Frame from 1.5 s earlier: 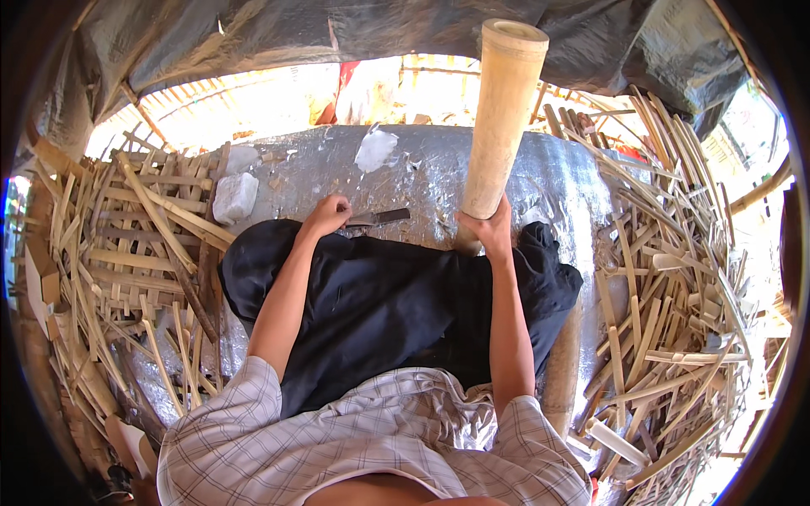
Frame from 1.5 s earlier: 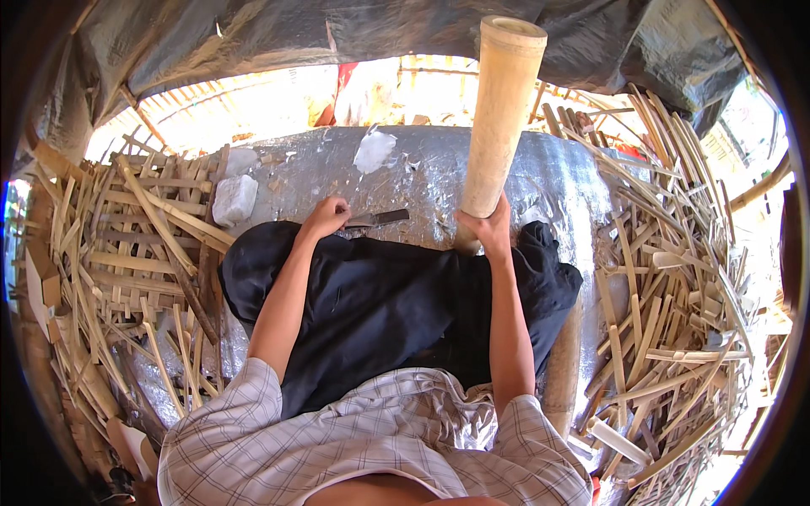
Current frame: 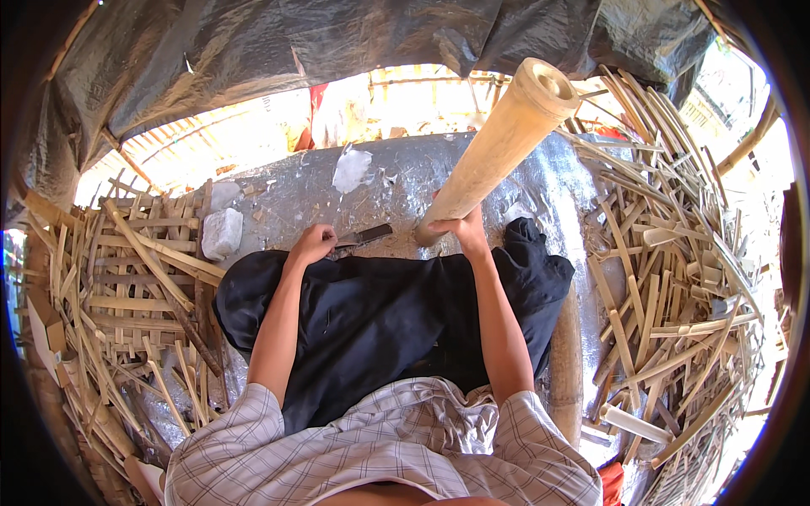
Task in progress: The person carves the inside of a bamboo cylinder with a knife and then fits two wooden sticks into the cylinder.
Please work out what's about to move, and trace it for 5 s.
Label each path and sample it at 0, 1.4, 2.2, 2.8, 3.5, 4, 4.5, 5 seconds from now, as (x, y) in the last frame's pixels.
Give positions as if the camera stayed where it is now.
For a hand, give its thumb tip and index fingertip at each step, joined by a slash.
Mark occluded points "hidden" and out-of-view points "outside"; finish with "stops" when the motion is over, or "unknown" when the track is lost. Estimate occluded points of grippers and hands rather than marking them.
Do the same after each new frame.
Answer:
thick pale bamboo cylinder: (496, 154) (497, 162) (501, 158) (493, 170) (495, 171) (496, 168) (497, 167) (504, 169)
left hand: (333, 240)/(333, 243) (328, 251)/(327, 237) (330, 254)/(329, 239) (339, 253)/(343, 239) (354, 254)/(362, 231) (353, 256)/(367, 233) (353, 254)/(362, 232) (192, 274)/(159, 203)

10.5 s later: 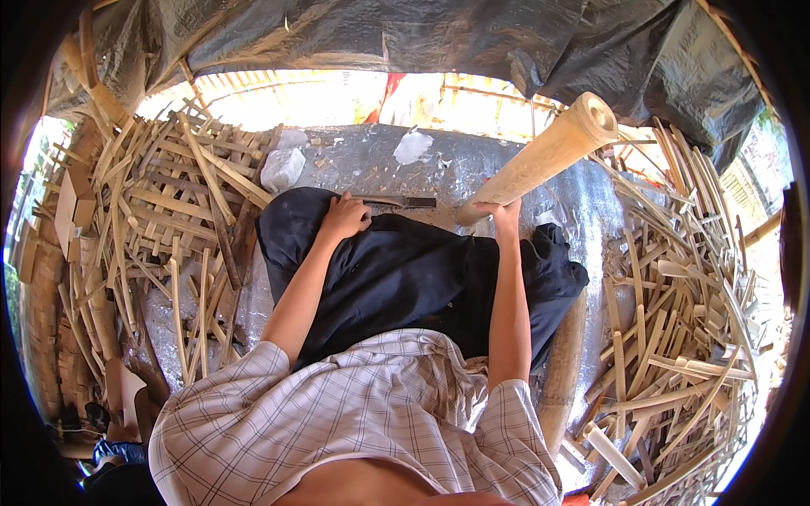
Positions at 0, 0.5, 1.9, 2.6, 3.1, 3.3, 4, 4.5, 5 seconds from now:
metal-handled knife: (395, 200) (395, 200) (395, 200) (395, 200) (395, 200) (395, 200) (401, 194) (388, 137) (384, 142)
left hand: (368, 224)/(364, 221) (369, 224)/(363, 221) (367, 226)/(364, 222) (368, 226)/(364, 222) (351, 213)/(351, 209) (348, 198)/(350, 189) (385, 210)/(375, 212) (387, 177)/(382, 180) (392, 175)/(380, 183)

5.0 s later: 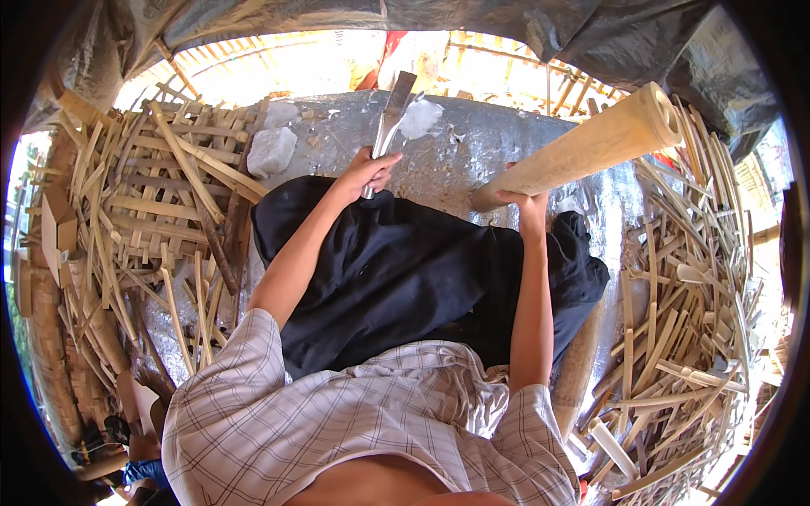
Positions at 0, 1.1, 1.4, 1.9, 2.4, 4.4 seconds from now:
thick pale bamboo cylinder: (572, 153) (572, 154) (575, 156) (574, 164) (561, 144) (473, 80)
metal-handled knife: (390, 123) (347, 132) (341, 142) (351, 131) (359, 124) (443, 32)
left hand: (399, 157)/(385, 166) (368, 141)/(357, 152) (358, 141)/(345, 154) (370, 139)/(359, 149) (381, 136)/(369, 146) (428, 107)/(416, 100)
right hand: (500, 194)/(515, 167) (501, 194)/(515, 167) (503, 194)/(516, 167) (504, 196)/(518, 168) (475, 160)/(501, 135) (437, 141)/(460, 121)

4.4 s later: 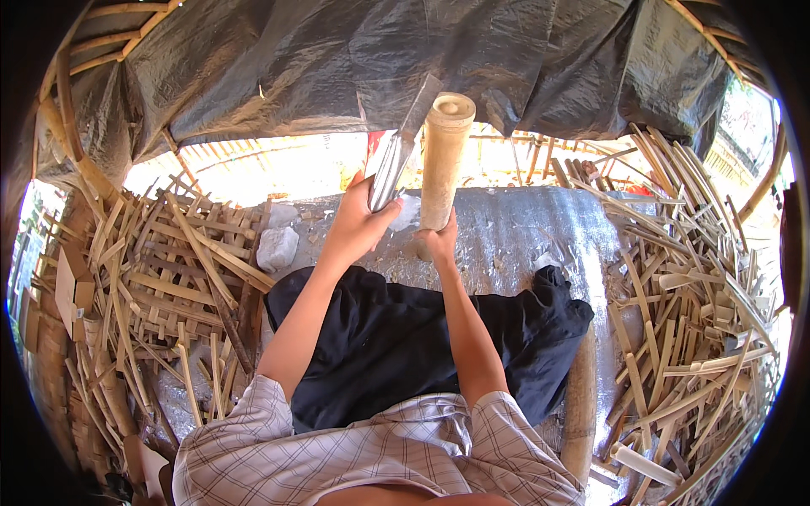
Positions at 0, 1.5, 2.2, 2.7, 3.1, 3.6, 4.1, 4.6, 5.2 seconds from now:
thick pale bamboo cylinder: (440, 171) (471, 231) (517, 234) (510, 237) (645, 269) (617, 358) (608, 371) stops
metal-handled knife: (401, 142) (368, 232) (370, 237) (369, 239) (385, 239) (402, 277) (495, 279) (458, 320) (449, 299)
left hand: (399, 202)/(390, 198) (383, 259)/(377, 263) (387, 259)/(380, 260) (383, 264)/(375, 266) (393, 267)/(386, 268) (410, 290)/(404, 288) (468, 303)/(477, 311) (344, 355)/(348, 291) (292, 301)/(327, 274)
right hand: (418, 229)/(435, 209) (422, 254)/(435, 233) (549, 224)/(522, 211) (532, 221)/(501, 213) (632, 325)/(643, 296) (621, 387)/(627, 377) (488, 303)/(477, 306) (450, 316)/(446, 321) (440, 323)/(439, 324)

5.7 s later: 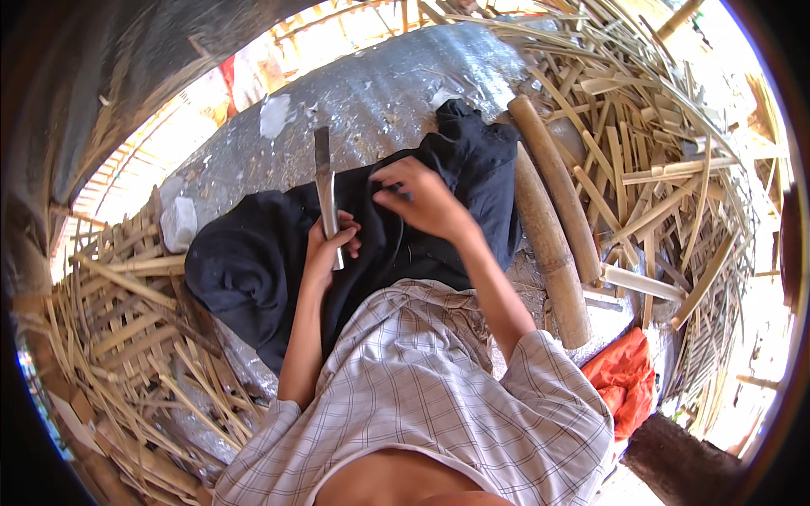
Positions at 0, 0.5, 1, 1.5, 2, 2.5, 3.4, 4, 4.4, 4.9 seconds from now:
metal-handled knife: (325, 187) (328, 181) (327, 182) (331, 183) (308, 200) (306, 233) (307, 230) (307, 229) (306, 233) (315, 223)
small bamboo-handled brush: (254, 497) (254, 497) (254, 497) (254, 497) (254, 497) (254, 497) (259, 493) (253, 496) (228, 495) (148, 436)
left hand: (354, 227)/(350, 217) (353, 222)/(348, 218) (352, 221)/(348, 217) (353, 220)/(349, 218) (304, 227)/(323, 228) (213, 381)/(216, 378) (275, 493)/(271, 497) (278, 500)/(283, 503) (220, 504)/(226, 495) (145, 438)/(148, 419)
right hand: (386, 193)/(383, 175) (561, 192)/(577, 177) (526, 210)/(545, 192) (572, 209)/(578, 199) (310, 234)/(310, 228) (316, 263)/(318, 269) (317, 258)/(319, 266) (316, 258)/(318, 267) (313, 264)/(315, 269) (322, 259)/(325, 260)

